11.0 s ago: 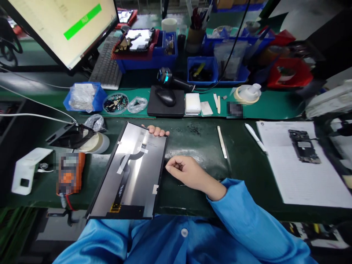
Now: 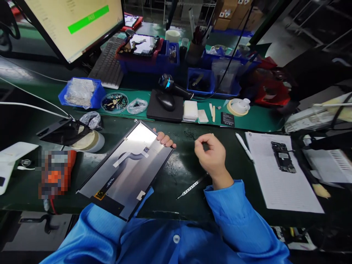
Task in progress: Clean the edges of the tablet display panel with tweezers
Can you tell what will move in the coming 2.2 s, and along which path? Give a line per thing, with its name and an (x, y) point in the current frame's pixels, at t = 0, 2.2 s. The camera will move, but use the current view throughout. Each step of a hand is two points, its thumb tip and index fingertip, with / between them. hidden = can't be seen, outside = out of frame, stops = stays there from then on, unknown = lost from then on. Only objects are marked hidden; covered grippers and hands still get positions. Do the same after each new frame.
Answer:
left hand: (152, 129)/(156, 140) (146, 133)/(154, 140)
right hand: (198, 142)/(197, 145) (159, 171)/(163, 175)

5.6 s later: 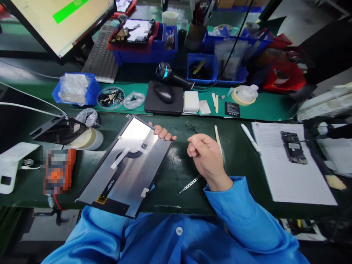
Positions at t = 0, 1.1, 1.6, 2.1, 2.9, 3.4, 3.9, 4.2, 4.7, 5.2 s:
right hand: (192, 138)/(189, 141) (168, 157)/(170, 154) (168, 156)/(169, 161) (179, 145)/(179, 149) (180, 146)/(181, 152) (166, 158)/(173, 153) (170, 157)/(170, 158) stops

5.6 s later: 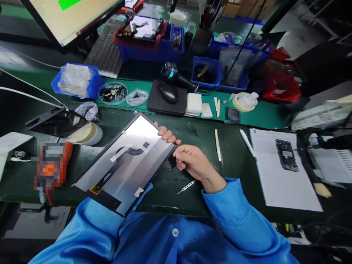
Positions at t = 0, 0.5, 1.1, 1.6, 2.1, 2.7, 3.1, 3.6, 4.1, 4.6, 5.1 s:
tablet display panel: (125, 164) (125, 165) (125, 167) (124, 170) (126, 172) (125, 170) stops
right hand: (174, 154)/(175, 156) (175, 148)/(177, 150) (168, 154)/(169, 154) (170, 154)/(171, 158) (176, 158)/(176, 161) (177, 157)/(177, 159) (178, 155)/(179, 158) (174, 157)/(170, 156) (169, 153)/(172, 158) (176, 150)/(177, 155) (188, 140)/(188, 144)

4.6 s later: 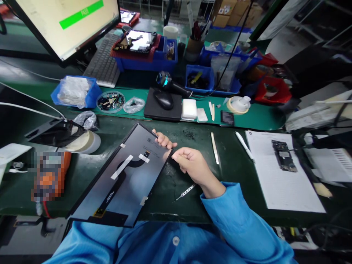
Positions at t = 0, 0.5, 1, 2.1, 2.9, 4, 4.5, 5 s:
tablet display panel: (122, 176) (122, 176) (122, 174) (121, 174) (122, 173) hidden (126, 173) (119, 160)
right hand: (172, 155)/(174, 160) (184, 145)/(185, 149) (200, 137)/(203, 144) (171, 156)/(172, 161) (187, 145)/(185, 149) (186, 143)/(188, 141) (171, 155)/(175, 164) (163, 163)/(166, 172)

